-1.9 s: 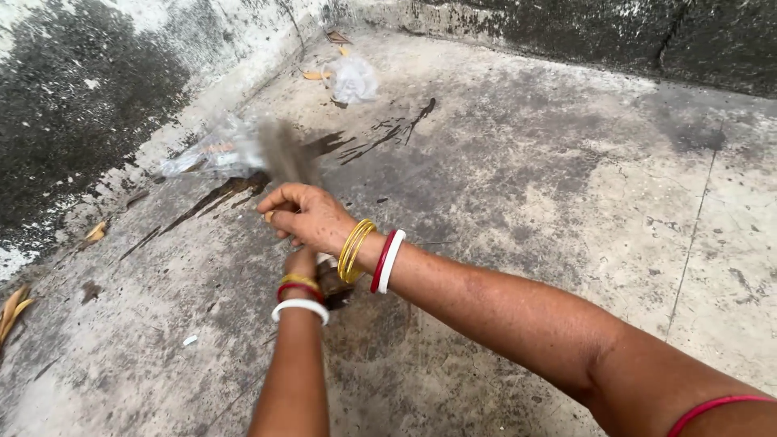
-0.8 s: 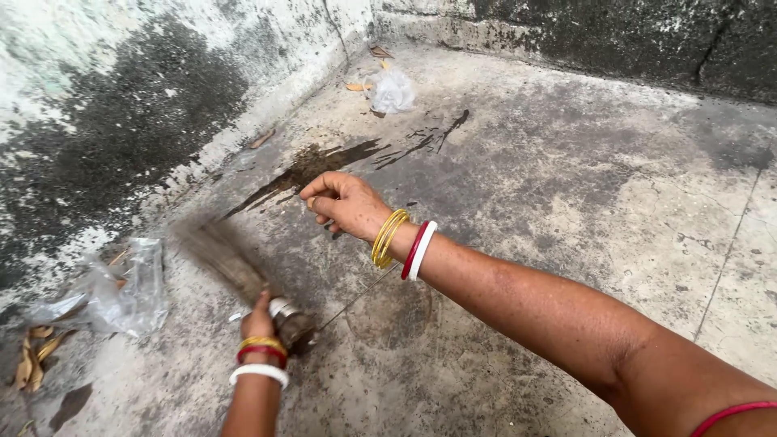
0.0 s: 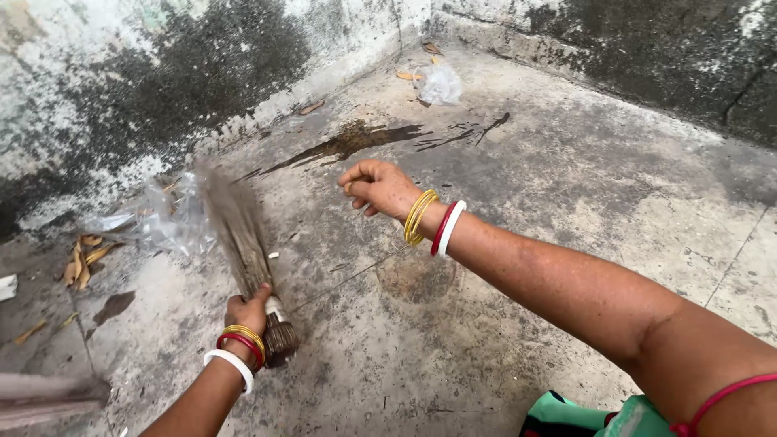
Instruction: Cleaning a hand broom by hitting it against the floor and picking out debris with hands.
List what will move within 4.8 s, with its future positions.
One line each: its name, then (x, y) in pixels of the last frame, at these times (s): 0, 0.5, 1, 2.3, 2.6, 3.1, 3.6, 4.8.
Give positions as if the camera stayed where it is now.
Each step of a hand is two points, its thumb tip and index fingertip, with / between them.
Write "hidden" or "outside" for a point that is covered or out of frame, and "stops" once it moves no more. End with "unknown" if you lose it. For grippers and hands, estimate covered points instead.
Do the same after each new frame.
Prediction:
stick hand broom: (246, 255) (292, 272) (239, 294) (247, 271) (196, 267) (248, 240) (279, 214) (133, 262)
large clear plastic bag: (174, 218) (174, 218) (174, 218) (174, 218) (103, 249) (111, 243) (111, 243) (67, 306)
left hand: (266, 284)/(253, 300) (286, 314)/(268, 312) (247, 345)/(217, 346) (261, 300)/(248, 312) (232, 296)/(228, 315) (282, 259)/(267, 278) (288, 241)/(282, 249) (196, 289)/(181, 310)
right hand: (347, 189)/(342, 184) (318, 203)/(312, 200) (309, 210)/(304, 207) (307, 226)/(302, 222) (304, 230)/(298, 225) (310, 205)/(303, 202) (311, 201)/(303, 198) (296, 194)/(287, 190)

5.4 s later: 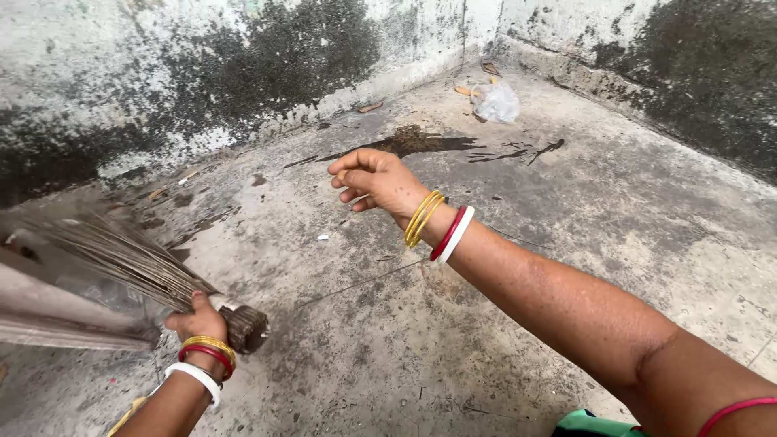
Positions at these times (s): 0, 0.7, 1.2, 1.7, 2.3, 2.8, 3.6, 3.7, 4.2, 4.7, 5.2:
stick hand broom: (143, 272) (153, 277) (158, 285) (221, 281) (228, 242) (258, 222) (370, 242) (354, 225) (440, 236) (494, 186) (460, 172)
large clear plastic bag: (85, 277) (97, 272) (99, 273) (117, 258) stops
left hand: (198, 293)/(175, 320) (186, 307)/(165, 325) (191, 309)/(171, 337) (236, 311)/(228, 323) (258, 269)/(254, 284) (284, 263)/(292, 260) (311, 251)/(303, 238) (315, 254)/(306, 239) (338, 258)/(328, 244) (346, 262)/(336, 246) (371, 248)/(360, 232)
right hand: (342, 176)/(333, 172) (339, 172)/(329, 168) (327, 186)/(318, 182) (327, 188)/(317, 185) (298, 245)/(292, 242) (281, 275)/(301, 243) (386, 299)/(398, 253) (393, 288)/(397, 234) (438, 301)/(455, 278) (475, 254)/(498, 235) (491, 264)/(503, 225)

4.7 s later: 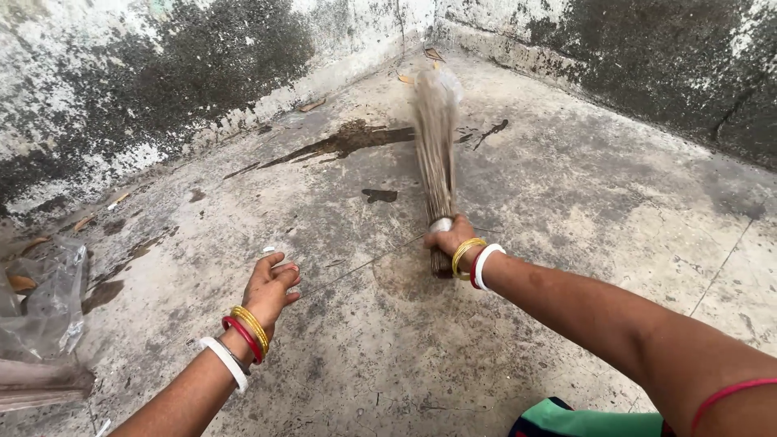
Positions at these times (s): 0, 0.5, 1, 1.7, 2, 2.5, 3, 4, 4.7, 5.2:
stick hand broom: (437, 172) (401, 163) (391, 176) (321, 210) (360, 195) (304, 204) (255, 246) (198, 302) (181, 347) (189, 315)
small whitish plastic bag: (444, 87) (444, 87) (422, 85) (401, 109) stops
left hand: (295, 270)/(283, 254) (320, 251)/(307, 236) (318, 254)/(308, 239) (272, 266)/(260, 252) (254, 277)/(242, 262) (220, 296)/(206, 282) (206, 305)/(189, 291) (111, 299)/(79, 297) outside outside
right hand: (426, 243)/(447, 220) (442, 251)/(450, 210) (445, 228)/(440, 195) (392, 256)/(377, 216) (371, 247)/(383, 224) (347, 259)/(346, 216) (330, 292)/(310, 245) (319, 326)/(283, 281) (302, 360)/(264, 317) (236, 366)/(233, 321)

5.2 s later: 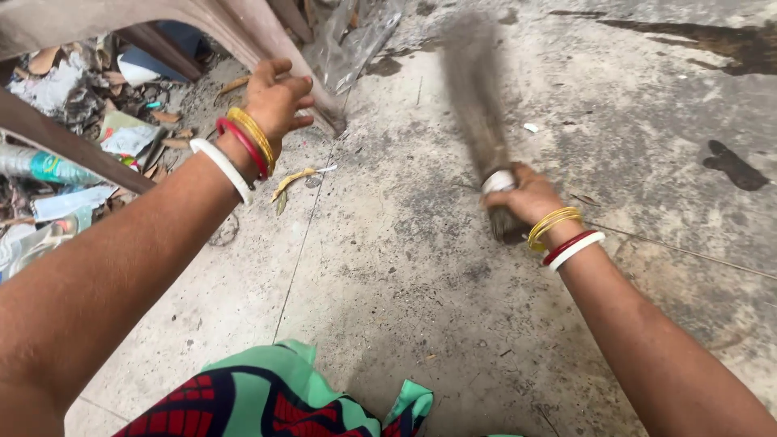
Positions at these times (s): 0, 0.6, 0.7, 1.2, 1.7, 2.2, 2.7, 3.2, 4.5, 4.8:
stick hand broom: (484, 134) (696, 140) (659, 166) outside outside outside outside outside outside outside
left hand: (310, 83)/(291, 63) (481, 58)/(464, 32) (529, 61)/(510, 31) (649, 79)/(632, 43) outside/(769, 45) outside outside/(774, 81) outside/(764, 89) outside outside
right hand: (482, 206)/(504, 168) (638, 212)/(681, 190) (641, 241)/(675, 213) outside outside outside outside outside outside outside

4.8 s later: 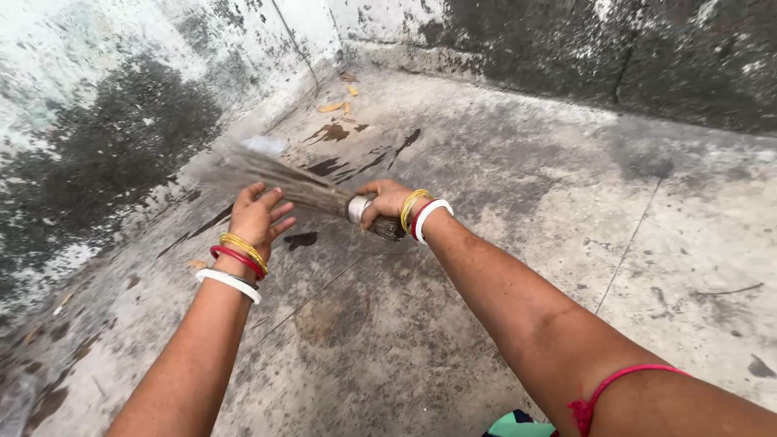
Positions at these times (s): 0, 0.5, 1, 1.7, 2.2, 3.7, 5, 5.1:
stick hand broom: (310, 191) (390, 190) (391, 156) (311, 189) (267, 194) (253, 303) (223, 286) (221, 288)
small whitish plastic bag: (263, 147) (263, 147) (263, 147) (209, 164) (9, 351) outside stops
left hand: (279, 192)/(266, 183) (281, 188)/(267, 182) (254, 219)/(241, 214) (258, 236)/(254, 229) (241, 250)/(238, 243) (187, 277)/(170, 275) (237, 295)/(238, 305) (241, 306)/(233, 308)
right hand: (365, 226)/(357, 193) (404, 236)/(415, 225) (388, 197)/(401, 181) (325, 213)/(333, 198) (299, 240)/(303, 215) (292, 352)/(300, 308) (250, 336)/(239, 298) (275, 295)/(265, 276)

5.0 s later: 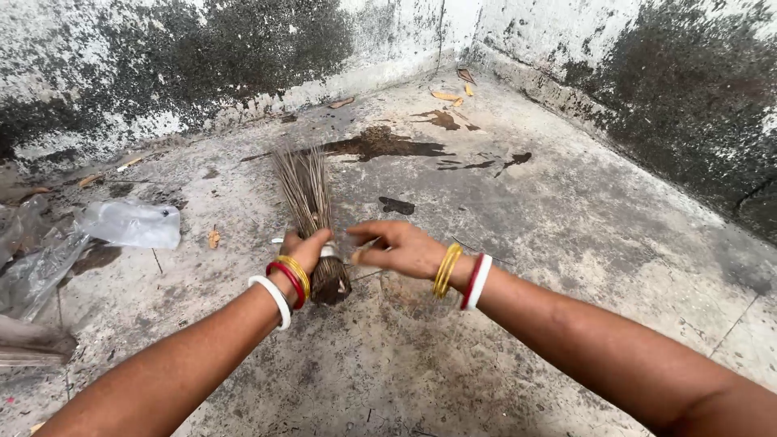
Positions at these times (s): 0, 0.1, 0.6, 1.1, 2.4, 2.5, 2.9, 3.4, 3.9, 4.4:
stick hand broom: (312, 216) (311, 217) (318, 249) (295, 235) (267, 195) (304, 197) (185, 230) (209, 227) (109, 214) (298, 191)
large clear plastic bag: (36, 261) (36, 261) (36, 261) (36, 261) (36, 261) (36, 261) (36, 261) (146, 176) (340, 133) (356, 140)
small whitish plastic bag: (130, 225) (130, 225) (130, 225) (130, 225) (130, 225) (130, 225) (130, 225) (214, 170) (398, 128) (413, 134)
left hand: (325, 230)/(313, 240) (325, 241)/(309, 240) (310, 290)/(283, 268) (304, 269)/(281, 258) (289, 232)/(269, 226) (312, 238)/(294, 225) (220, 266)/(178, 263) (237, 257)/(211, 264) (187, 246)/(141, 256) (286, 261)/(264, 231)
right hand: (354, 271)/(346, 232) (383, 245)/(372, 223) (402, 212)/(394, 200) (406, 207)/(398, 196) (405, 209)/(394, 199) (405, 210)/(394, 199) (414, 205)/(402, 196) (410, 213)/(398, 204) (412, 207)/(400, 198) (421, 197)/(409, 186)

